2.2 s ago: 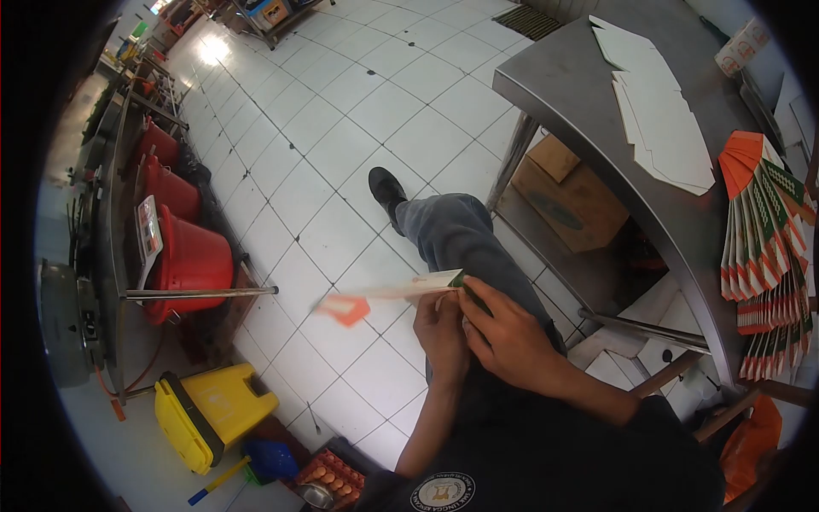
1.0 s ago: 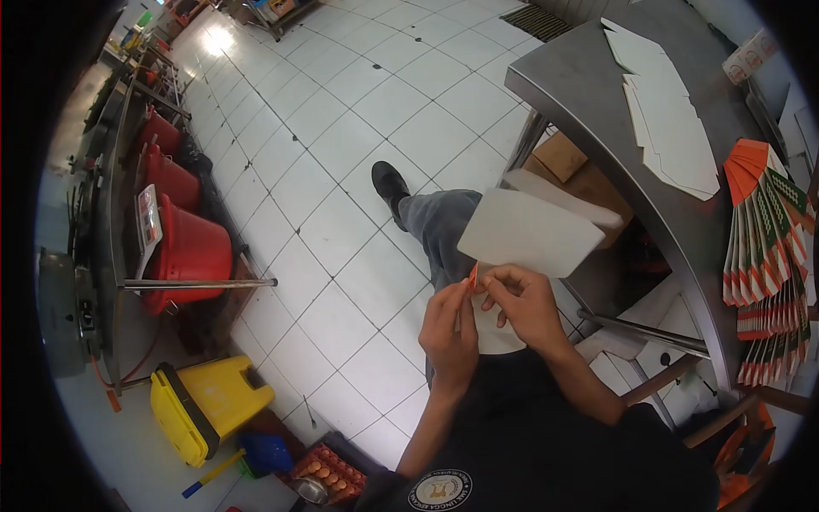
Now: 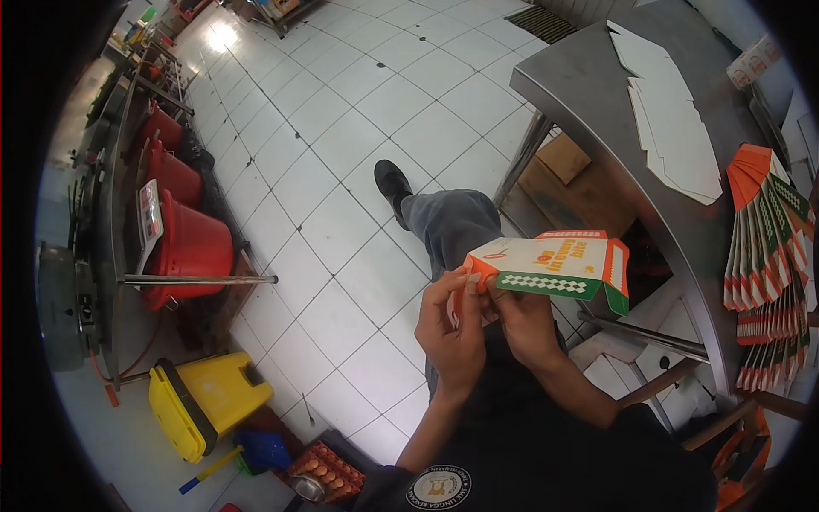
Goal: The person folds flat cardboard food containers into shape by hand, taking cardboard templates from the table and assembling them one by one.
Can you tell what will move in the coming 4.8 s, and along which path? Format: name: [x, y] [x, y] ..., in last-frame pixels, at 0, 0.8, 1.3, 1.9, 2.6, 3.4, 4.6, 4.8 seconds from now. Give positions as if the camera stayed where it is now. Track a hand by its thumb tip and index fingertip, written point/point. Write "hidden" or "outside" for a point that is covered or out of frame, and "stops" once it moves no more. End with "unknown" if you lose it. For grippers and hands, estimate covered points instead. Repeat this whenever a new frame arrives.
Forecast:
orange, green and white cardboard food container: [537, 266] [534, 268] [531, 273] [520, 270] [532, 265] [511, 249] [500, 242] [497, 241]
left hand: [473, 289]/[465, 278] [467, 285]/[465, 278] [467, 291]/[465, 283] [461, 290]/[455, 287] [466, 292]/[460, 288] [497, 296]/[489, 290] [500, 294]/[491, 286] [494, 292]/[482, 285]
right hand: [487, 277]/[480, 279] [485, 288]/[481, 283] [486, 288]/[481, 281] [477, 287]/[470, 281] [486, 287]/[477, 281] [501, 266]/[507, 252] [495, 255]/[504, 246] [490, 255]/[494, 247]

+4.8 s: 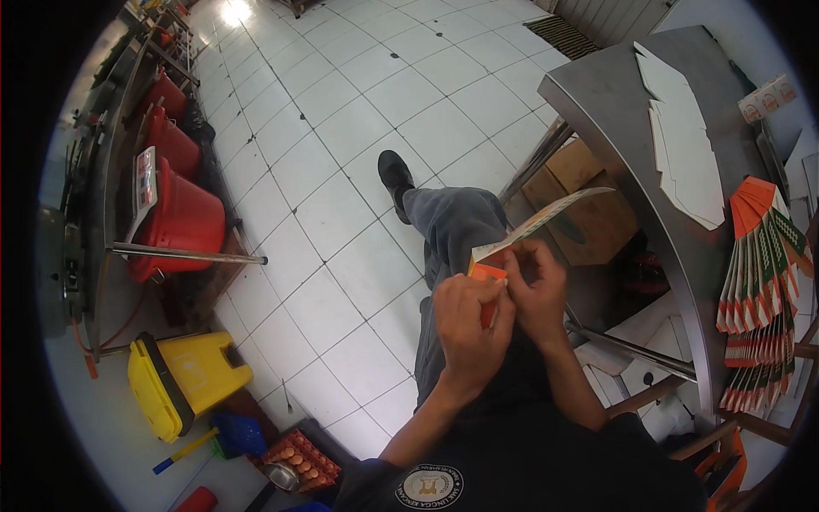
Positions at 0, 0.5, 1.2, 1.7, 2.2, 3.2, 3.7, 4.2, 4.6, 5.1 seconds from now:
orange, green and white cardboard food container: [512, 243] [524, 254] [517, 250] [521, 245] [521, 243] [513, 233] [517, 245] [526, 255] [533, 256] [549, 247]
left hand: [505, 293]/[496, 286] [496, 294]/[487, 290] [491, 291]/[484, 287] [509, 298]/[503, 295] [512, 299]/[507, 294] [515, 300]/[505, 294] [522, 309]/[512, 304] [503, 294]/[492, 290] [495, 286]/[482, 282] [493, 284]/[478, 275]
right hand: [503, 256]/[507, 248] [504, 276]/[484, 271] [507, 271]/[497, 265] [516, 262]/[519, 250] [518, 262]/[519, 249] [510, 255]/[511, 246] [519, 263]/[523, 260] [517, 274]/[514, 270] [510, 272]/[501, 256] [496, 274]/[495, 255]

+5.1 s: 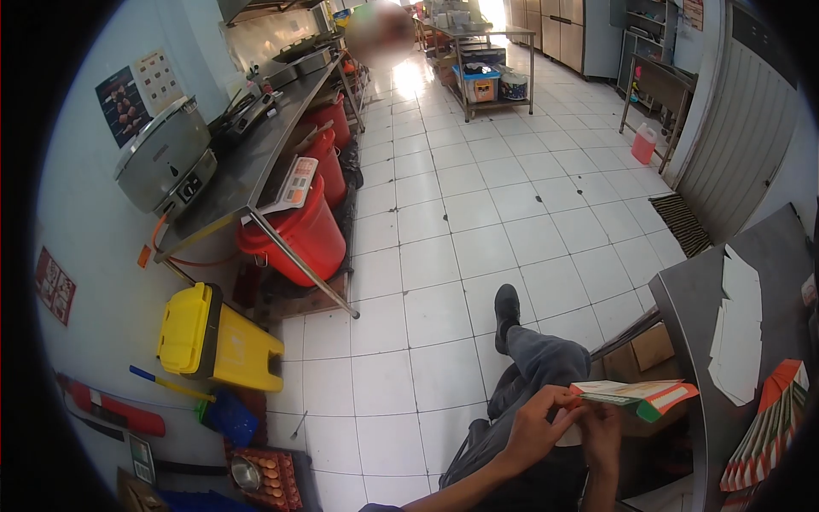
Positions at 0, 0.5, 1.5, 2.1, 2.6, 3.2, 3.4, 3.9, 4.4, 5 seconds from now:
orange, green and white cardboard food container: [621, 396] [609, 408] [559, 397] [554, 393] [555, 402] [567, 418] [566, 418] [569, 418] [554, 415] [558, 405]
left hand: [578, 409]/[570, 400] [565, 400]/[557, 388] [548, 381]/[551, 369] [558, 354]/[558, 346] [557, 355]/[557, 351] [576, 392]/[576, 385] [565, 392]/[572, 383] [566, 404]/[568, 400] [557, 409]/[559, 402] [570, 422]/[581, 389]
right hand: [577, 406]/[581, 393] [569, 405]/[570, 393] [581, 394]/[587, 382] [579, 370]/[588, 351] [585, 374]/[593, 359] [583, 393]/[592, 370] [578, 408]/[585, 380] [593, 404]/[593, 393] [574, 423]/[576, 404] [589, 396]/[594, 390]

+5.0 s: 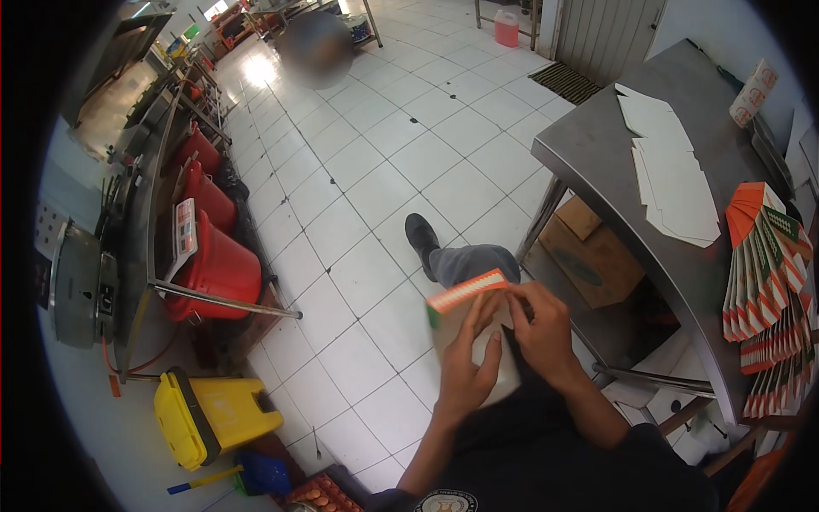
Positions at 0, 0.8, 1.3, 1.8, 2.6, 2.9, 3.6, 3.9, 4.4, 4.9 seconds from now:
orange, green and white cardboard food container: [476, 326] [496, 309] [499, 310] [502, 307] [490, 312] [474, 340] [505, 355] [492, 371] [572, 415] [773, 95]
left hand: [499, 339]/[492, 300] [470, 321]/[466, 313] [464, 316]/[466, 318] [482, 315]/[479, 311] [483, 317]/[468, 327] [421, 322]/[417, 338] [487, 320]/[492, 325] [488, 356]/[487, 347] [542, 418]/[534, 409] [668, 277]/[676, 239]
right hand: [509, 302]/[512, 292] [487, 315]/[488, 312] [483, 318]/[480, 313] [483, 315]/[484, 300] [477, 314]/[469, 301] [503, 332]/[500, 322] [539, 279]/[524, 305] [486, 344]/[480, 345] [558, 421]/[545, 417] [767, 128]/[793, 126]

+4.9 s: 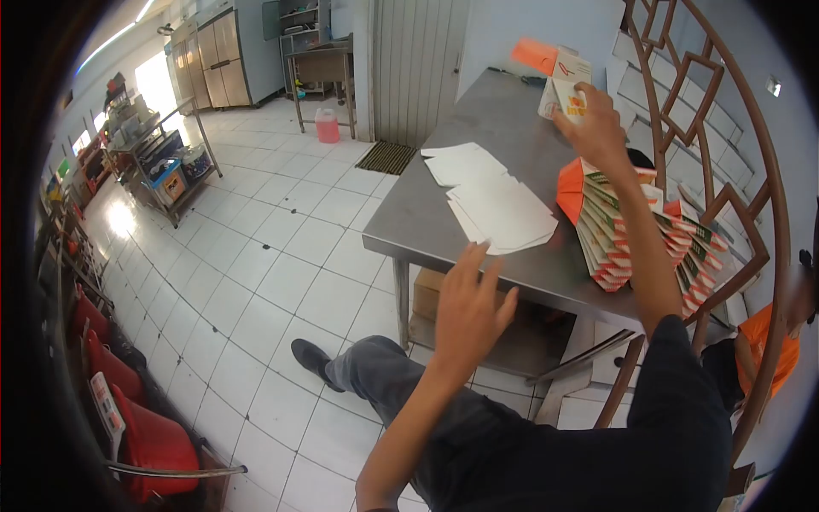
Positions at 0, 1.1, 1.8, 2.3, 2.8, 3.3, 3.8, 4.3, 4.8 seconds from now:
orange, green and white cardboard food container: [563, 79] [594, 215] [589, 167] stops
flat cardboard food container template: [489, 198] [489, 198] [484, 216] [490, 188] [343, 353] [363, 353] [386, 346] [376, 342] [377, 350]
left hand: [510, 285]/[500, 254] [518, 263]/[500, 240] [503, 281]/[480, 258] [511, 278]/[498, 261] [367, 411]/[351, 396] [425, 409]/[386, 377] [397, 403]/[390, 407] [426, 403]/[414, 390] [449, 393]/[422, 385]
right hand: [556, 115]/[583, 94] [570, 261]/[606, 229] [558, 233]/[560, 202] [545, 223]/[533, 210] [437, 392]/[422, 364] [421, 381]/[410, 359] [433, 386]/[438, 372] [441, 374]/[450, 371] [449, 369]/[446, 362]

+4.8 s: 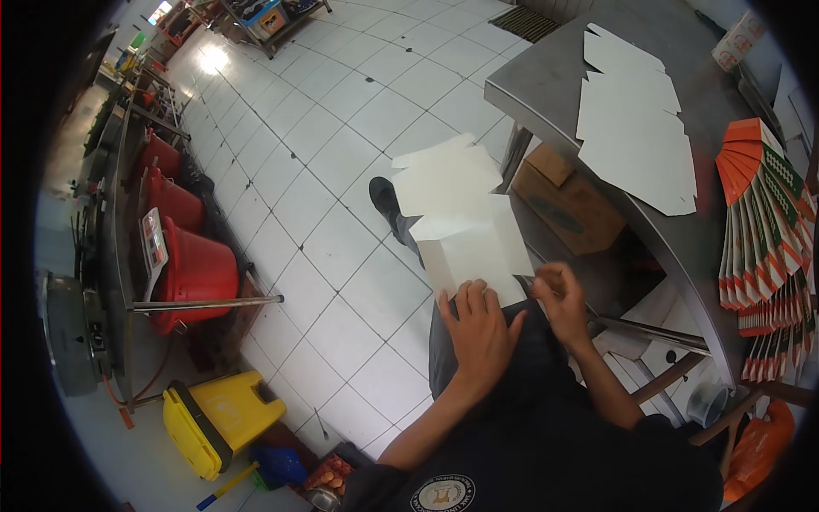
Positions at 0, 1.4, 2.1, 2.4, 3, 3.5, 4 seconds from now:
flat cardboard food container template: [458, 224] [423, 221] [417, 230] [447, 236] [484, 221] [472, 201] [503, 177]
left hand: [516, 312]/[492, 291] [495, 291]/[492, 282] [498, 282]/[486, 271] [440, 287]/[434, 279] [463, 308]/[463, 308] [467, 303]/[465, 300] [484, 302]/[481, 291]
right hand: [530, 285]/[530, 274] [508, 308]/[502, 291] [510, 287]/[515, 281] [520, 283]/[526, 274] [476, 307]/[472, 303] [483, 302]/[479, 299] [502, 284]/[502, 282]

